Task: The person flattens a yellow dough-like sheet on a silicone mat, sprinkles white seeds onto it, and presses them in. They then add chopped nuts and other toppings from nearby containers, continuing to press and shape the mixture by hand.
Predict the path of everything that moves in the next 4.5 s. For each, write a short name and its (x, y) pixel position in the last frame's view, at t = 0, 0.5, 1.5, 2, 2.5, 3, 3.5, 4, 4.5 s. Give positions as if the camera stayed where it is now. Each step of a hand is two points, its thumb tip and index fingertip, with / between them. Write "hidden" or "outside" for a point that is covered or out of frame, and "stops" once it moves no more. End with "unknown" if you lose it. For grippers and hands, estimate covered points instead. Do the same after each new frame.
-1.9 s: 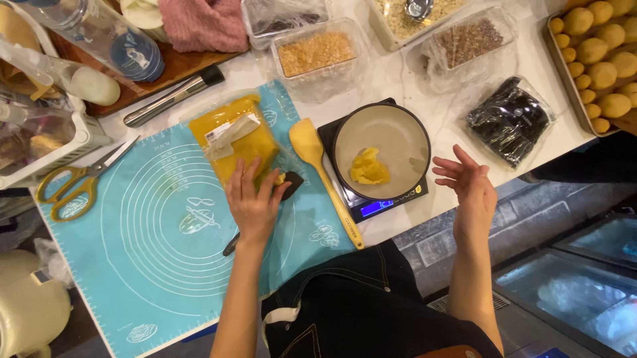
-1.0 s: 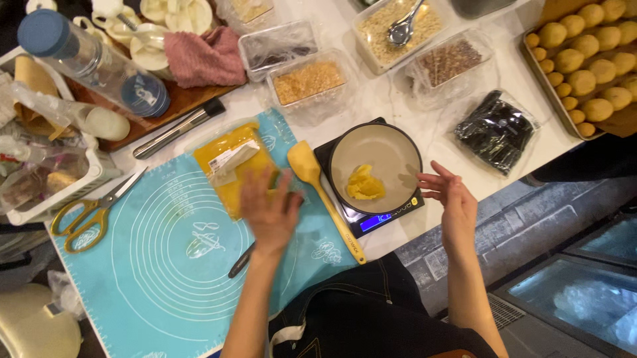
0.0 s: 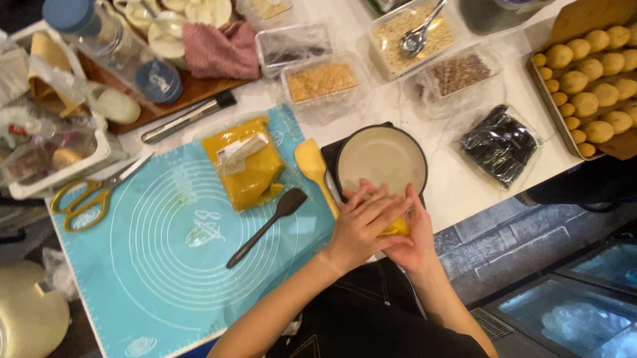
yellow dough piece: (395, 228) (316, 251) (166, 310) (148, 315) (146, 306) (144, 300) (143, 295) (162, 283) hidden
left hand: (404, 233)/(399, 191) (301, 266)/(289, 197) (126, 350)/(155, 272) (97, 306)/(146, 255) (188, 266)/(175, 233) (200, 253)/(181, 223) (196, 251)/(176, 221) (162, 244)/(147, 217) (218, 274)/(212, 240)
right hand: (410, 187)/(364, 186) (335, 203)/(291, 214) (177, 245)/(138, 267) (197, 230)/(155, 237) (217, 227)/(205, 201) (113, 301)/(87, 266) (115, 283)/(97, 251) (168, 260)/(172, 229) (190, 257)/(192, 227)

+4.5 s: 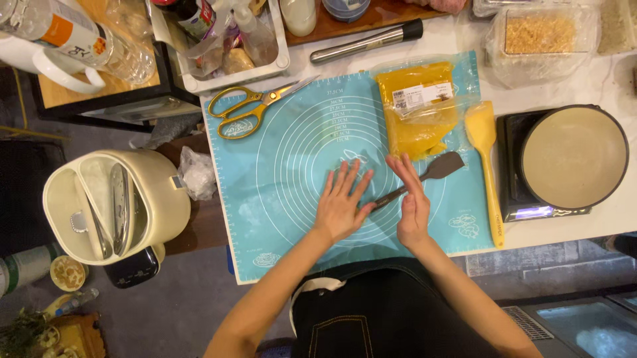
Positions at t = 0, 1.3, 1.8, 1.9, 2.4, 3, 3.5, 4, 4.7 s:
yellow dough piece: hidden (340, 213) (354, 213) (351, 204) (351, 204) hidden hidden hidden hidden
metal spoon: outside outside outside outside outside outside outside (581, 44) (581, 44)
left hand: (375, 210)/(378, 175) (340, 169)/(324, 138) (367, 175)/(354, 135) (350, 163)/(336, 127) (340, 175)/(328, 140) (348, 159)/(334, 132) (334, 157)/(323, 135) (416, 153)/(411, 134) outside
right hand: (408, 193)/(397, 160) (430, 191)/(419, 161) (442, 198)/(431, 166) (452, 199)/(442, 166) (612, 179)/(605, 155) outside outside outside outside

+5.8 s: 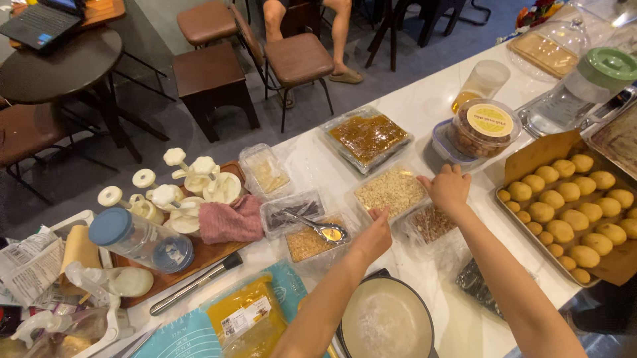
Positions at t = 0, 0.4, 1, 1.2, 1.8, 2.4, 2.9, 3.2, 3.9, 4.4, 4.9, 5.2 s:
clear plastic lid: (390, 194) (391, 196) (390, 189) (373, 200) (372, 196) (320, 159) (299, 168) hidden hidden hidden (295, 164) (295, 164)
left hand: (381, 232)/(377, 217) (381, 234)/(378, 218) (410, 214)/(392, 194) (406, 206)/(397, 188) (397, 199)/(392, 190) (326, 156)/(320, 156) (308, 162)/(297, 156) outside/(114, 340) outside outside outside outside
right hand: (419, 179)/(436, 186) (421, 180)/(438, 183) (433, 176)/(432, 192) (427, 189)/(424, 200) (423, 192)/(420, 199) (418, 197)/(419, 195) (386, 206)/(384, 191) (397, 206)/(395, 194) (408, 268)/(402, 256) (403, 263)/(402, 246) (375, 193)/(374, 177) (375, 184)/(374, 174)

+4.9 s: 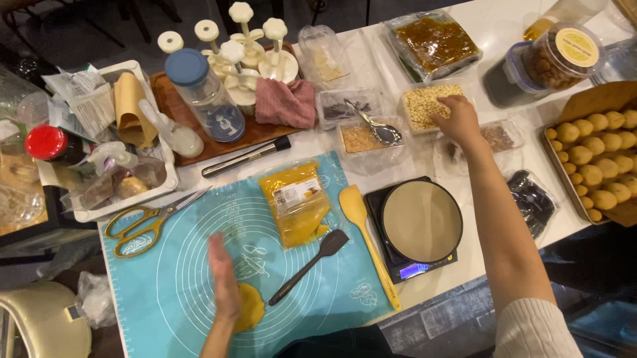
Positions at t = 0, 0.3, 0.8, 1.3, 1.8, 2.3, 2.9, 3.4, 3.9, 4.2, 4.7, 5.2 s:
yellow dough piece: (247, 306) (256, 317) (251, 307) (254, 316) (239, 314) (239, 314) (239, 314) (239, 314) (239, 314) (239, 314) (256, 312) (255, 311)
pinch of white seeds: hidden (434, 110) (447, 102) (454, 99) (424, 89) (250, 274) (254, 301) (257, 305) stops
left hand: (236, 265)/(215, 238) (269, 266)/(254, 238) (241, 274)/(226, 249) (260, 274)/(246, 247) (212, 292)/(195, 260) (203, 336)/(188, 306) (226, 315)/(214, 298) (228, 312)/(228, 297) (226, 314)/(228, 301) (230, 312)/(230, 300) (252, 269)/(239, 250) (249, 250)/(222, 231)
right hand: (434, 117)/(438, 100) (432, 110)/(434, 100) (445, 102)/(445, 98) (453, 99)/(453, 96) (425, 90)/(423, 83) (248, 285)/(243, 279) (256, 312)/(245, 308) (257, 309)/(247, 302) (255, 304)/(246, 296) (256, 303)/(246, 292) (270, 273)/(263, 254) (294, 265)/(292, 244)

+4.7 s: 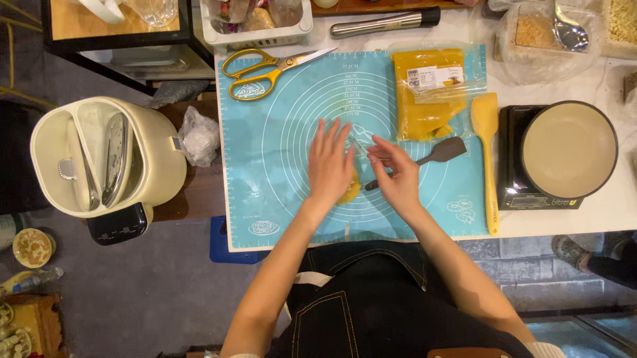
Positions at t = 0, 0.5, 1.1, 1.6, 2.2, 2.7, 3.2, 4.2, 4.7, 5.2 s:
yellow dough piece: (348, 188) (344, 188) (328, 172) (334, 173) (337, 173) (345, 181) (351, 196) (347, 187) (347, 187) (344, 192)
left hand: (352, 148)/(347, 124) (356, 128)/(340, 95) (384, 149)/(386, 114) (389, 156)/(394, 121) (389, 156)/(393, 116) (341, 119)/(338, 95) (382, 145)/(383, 114) (352, 132)/(340, 99) (294, 120)/(301, 94) (377, 150)/(371, 117)
right hand: (372, 158)/(374, 135) (397, 159)/(405, 137) (390, 149)/(397, 126) (387, 156)/(392, 132) (381, 155)/(387, 134) (399, 164)/(407, 142) stops

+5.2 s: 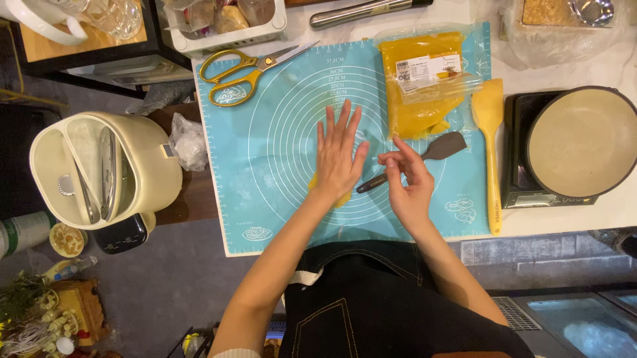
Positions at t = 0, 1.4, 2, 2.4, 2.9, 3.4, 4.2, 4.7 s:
yellow dough piece: (329, 190) (331, 187) (314, 187) (329, 189) (329, 189) (329, 189) (321, 194) (330, 199)
left hand: (366, 144)/(357, 110) (326, 161)/(318, 126) (372, 161)/(379, 131) (330, 137)/(316, 107) (316, 145)/(295, 116) (306, 151)/(285, 126) (357, 143)/(346, 110) (343, 150)/(337, 120)
right hand: (388, 161)/(396, 138) (389, 163)/(396, 139) (390, 163)/(398, 139) (393, 163)/(401, 140) (367, 181)/(367, 156) (343, 202)/(334, 181) (371, 182)/(375, 165) (376, 180)/(382, 161)

